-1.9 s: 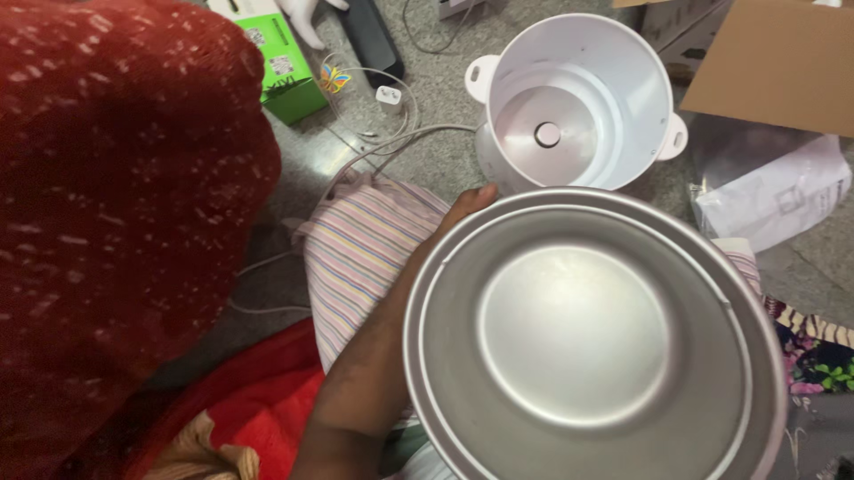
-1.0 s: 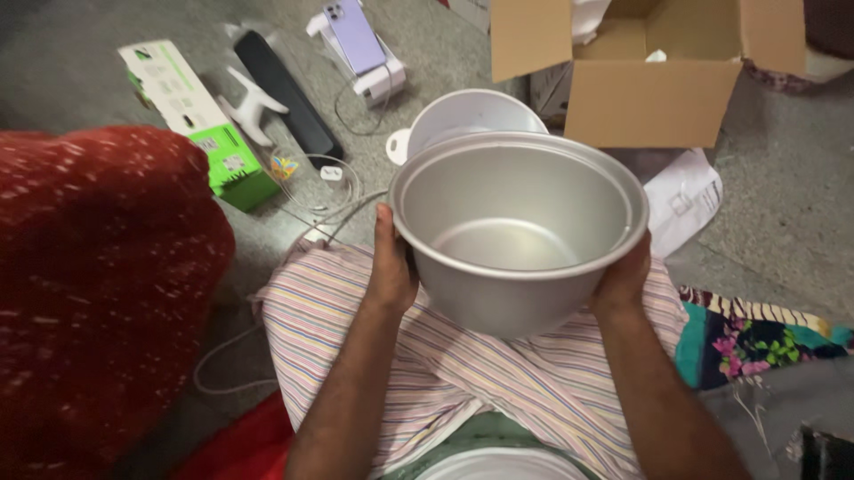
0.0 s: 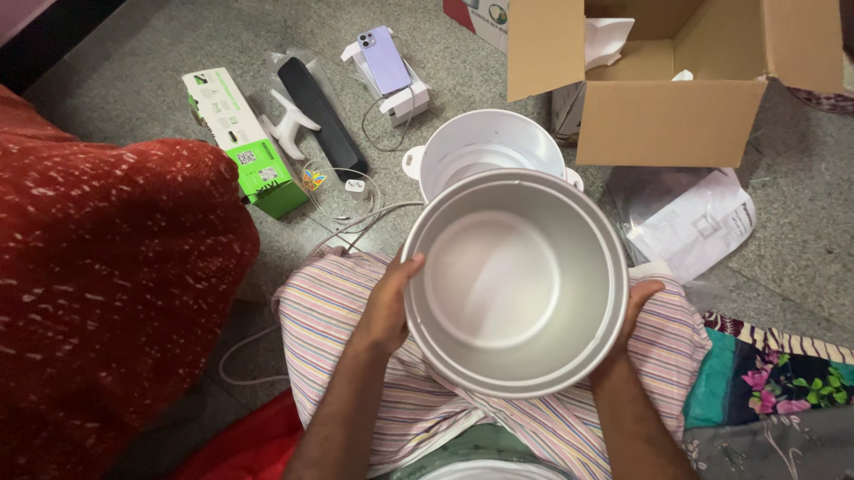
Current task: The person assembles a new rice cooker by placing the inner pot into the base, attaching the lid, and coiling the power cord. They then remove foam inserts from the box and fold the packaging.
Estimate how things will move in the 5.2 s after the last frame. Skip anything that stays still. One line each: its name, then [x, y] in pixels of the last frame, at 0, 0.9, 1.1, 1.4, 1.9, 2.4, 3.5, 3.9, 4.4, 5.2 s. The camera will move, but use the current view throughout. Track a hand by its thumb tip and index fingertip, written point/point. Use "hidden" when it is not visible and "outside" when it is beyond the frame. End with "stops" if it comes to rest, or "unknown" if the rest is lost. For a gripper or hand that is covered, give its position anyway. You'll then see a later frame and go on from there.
silver inner pot: [514, 281] [526, 132] [510, 126] [500, 130] [494, 148] [491, 148] [492, 149] [502, 155] stops
steel lid with white knob: [647, 197] [647, 197] [647, 197] [647, 197] [647, 197] [647, 197] [647, 197] [647, 197] [647, 197] [677, 205]
white paper manual: [698, 224] [698, 224] [698, 224] [698, 224] [698, 224] [698, 224] [698, 224] [682, 206] [682, 216] [734, 238]
clear plastic bag: [643, 216] [643, 216] [643, 216] [643, 216] [643, 216] [643, 216] [643, 216] [641, 212] [646, 232] [736, 221]
left hand: [415, 263]/[429, 243] [438, 111]/[443, 83] [428, 117]/[432, 97] [426, 134]/[422, 107] [425, 162]/[423, 133] [424, 164]/[422, 137] [426, 159]/[412, 137] [467, 163]/[459, 136] [655, 236]/[638, 212] [662, 216]/[664, 195]
right hand: [656, 285]/[587, 259] [597, 137]/[604, 106] [578, 131]/[583, 104] [566, 148]/[572, 122] [560, 163]/[569, 140] [556, 165]/[565, 142] [566, 154]/[573, 146] [675, 212]/[726, 190] [664, 234]/[732, 213] [784, 257]/[771, 248]

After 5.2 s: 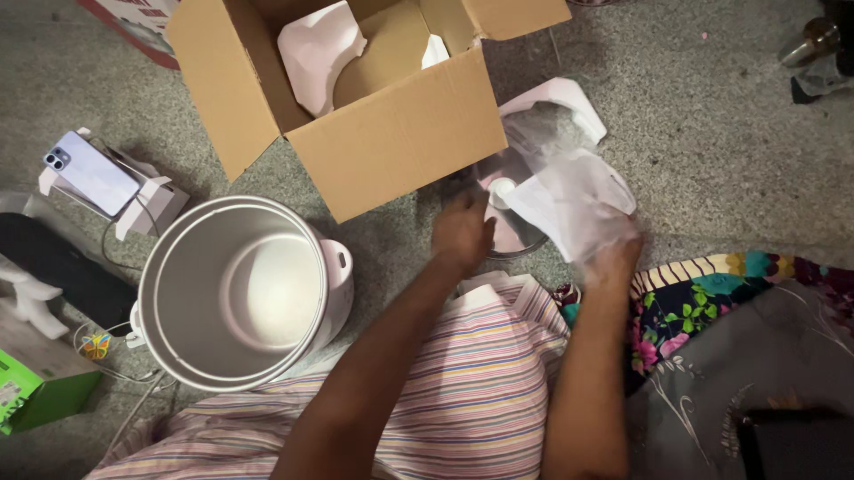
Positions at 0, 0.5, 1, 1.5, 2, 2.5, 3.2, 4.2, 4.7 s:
white floral rice cooker base: [260, 307] [260, 307] [260, 307] [260, 307] [260, 307] [260, 307] [260, 307] [260, 307] [238, 353]
steel lid with white knob: [500, 203] [476, 216] [522, 228] [480, 249] [436, 279] [275, 272] [319, 255] [180, 324] [197, 327]
white paper manual: [574, 203] [573, 197] [626, 189] [597, 203] stops
clear plastic bag: [567, 187] [558, 178] [602, 130] [577, 148] stops
left hand: [490, 222]/[485, 196] [484, 216]/[481, 203] [508, 217]/[493, 202] [444, 228]/[470, 224] [311, 285]/[365, 263] [211, 312]/[200, 283] [158, 318]/[150, 304] [162, 367]/[162, 320] [156, 317]/[160, 306]
right hand: [617, 215]/[607, 205] [599, 231]/[603, 215] [602, 230]/[630, 215] [558, 208]/[543, 193] [523, 247]/[518, 233] [301, 251]/[297, 218] [313, 258]/[319, 233] [220, 329]/[194, 307] [221, 310]/[202, 289]

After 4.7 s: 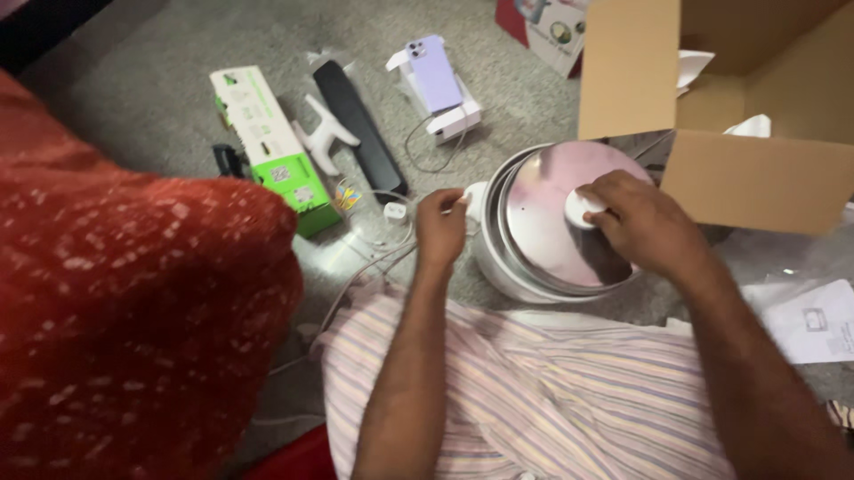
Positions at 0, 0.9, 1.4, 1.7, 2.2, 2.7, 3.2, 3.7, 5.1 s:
white floral rice cooker base: [527, 260] [553, 258] stops
steel lid with white knob: [580, 217] [556, 216] stops
left hand: [463, 195]/[464, 190] [473, 190]/[471, 190] [473, 190]/[472, 190] [482, 188]/[471, 181] [487, 188]/[476, 182] [487, 188]/[475, 182] [486, 189]/[475, 183] [486, 189]/[476, 182] [485, 188]/[488, 193]
right hand: [591, 216]/[582, 192] [572, 219]/[565, 195] [562, 216]/[582, 205] [557, 209]/[585, 204] [572, 221]/[560, 205] [573, 218]/[570, 209] [568, 204]/[579, 209] [570, 225]/[564, 199] [568, 220]/[567, 195]

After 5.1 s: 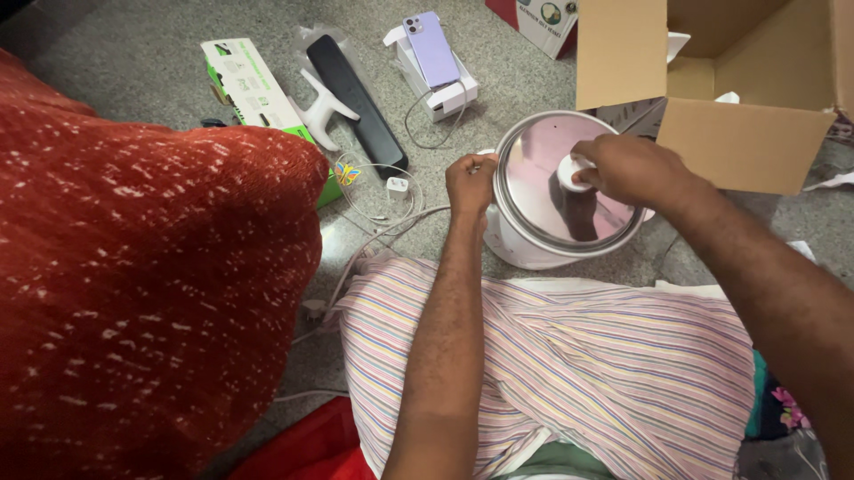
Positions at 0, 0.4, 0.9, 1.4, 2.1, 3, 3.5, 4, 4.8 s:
white floral rice cooker base: [558, 232] [557, 232] [557, 232] [556, 234] [555, 235] [555, 233] [552, 235] [551, 234] [565, 202]
steel lid with white knob: [571, 181] [570, 180] [571, 182] [572, 183] [574, 180] [574, 181] [572, 182] [572, 181] [692, 68]
right hand: [582, 182]/[579, 160] [580, 182]/[577, 157] [583, 183]/[579, 157] [583, 183]/[581, 158] [583, 182]/[582, 157] [584, 183]/[582, 158] [580, 184]/[580, 157] [579, 184]/[578, 156] [735, 86]/[717, 67]

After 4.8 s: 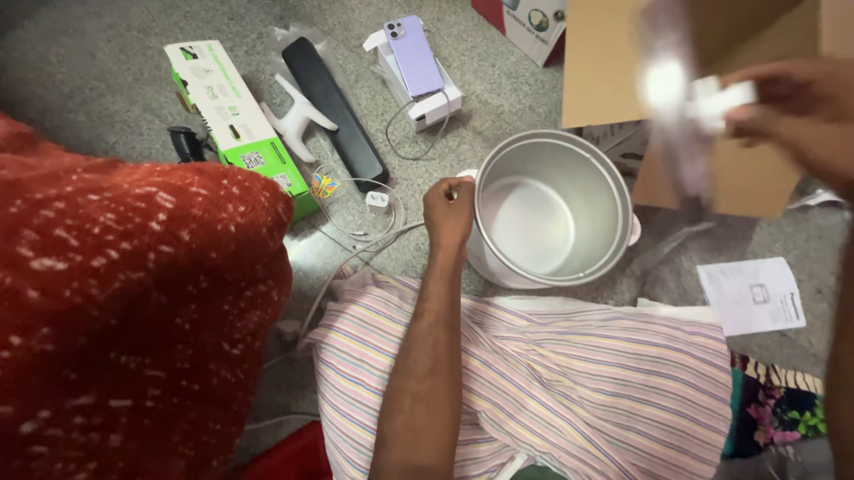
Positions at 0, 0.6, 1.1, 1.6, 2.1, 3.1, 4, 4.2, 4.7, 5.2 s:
white floral rice cooker base: [544, 227] [547, 223] [548, 221] [535, 220] [487, 224] [549, 213] [538, 222] [542, 217] [529, 223] [530, 228]
steel lid with white knob: [674, 100] [747, 207] [733, 196] [715, 193] [581, 202] [550, 203] [538, 218] [542, 214] [528, 219] [530, 223]
left hand: [470, 179]/[471, 185] [473, 183]/[468, 184] [469, 185]/[464, 189] [464, 184]/[465, 189] [448, 178]/[468, 179] [458, 178]/[475, 178] [490, 182]/[458, 170] [497, 186]/[454, 164] [479, 174]/[459, 142] [490, 224]/[451, 200]
right hand: [718, 122]/[700, 99] [732, 123]/[722, 116] [675, 160]/[666, 158] [662, 177]/[657, 181] [588, 202]/[602, 187] [538, 207]/[551, 190] [600, 187]/[591, 195] [601, 191]/[600, 185] [584, 227]/[593, 234] [595, 208]/[579, 195]

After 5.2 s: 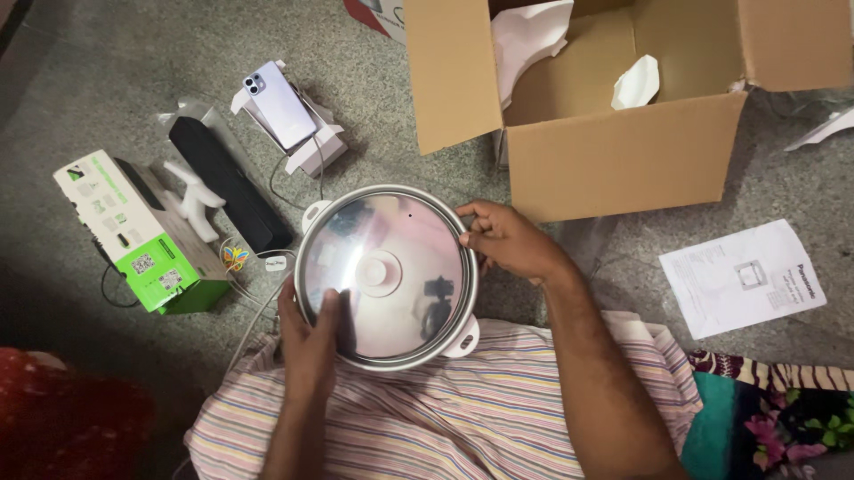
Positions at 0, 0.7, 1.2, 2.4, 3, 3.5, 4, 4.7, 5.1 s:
white floral rice cooker base: [387, 281] [389, 296] [392, 288] [383, 307] [378, 312] [379, 310] [381, 311] [416, 308] [414, 311]
steel lid with white knob: [386, 276] [385, 285] [383, 267] [310, 278] [307, 280] [306, 282] [308, 282] [352, 287] [353, 302]
left hand: [331, 294]/[298, 273] [323, 287]/[304, 264] [329, 300]/[314, 276] [259, 288]/[277, 281] [259, 289]/[277, 281] [260, 290]/[277, 285] [261, 292]/[278, 286] [301, 310]/[277, 299] [303, 327]/[276, 312]
right hand: [459, 239]/[450, 222] [465, 255]/[461, 228] [467, 209]/[446, 203] [439, 257]/[430, 248] [437, 271]/[435, 255] [440, 269]/[436, 254] [442, 267]/[436, 253] [464, 235]/[459, 239] [466, 237]/[465, 239]

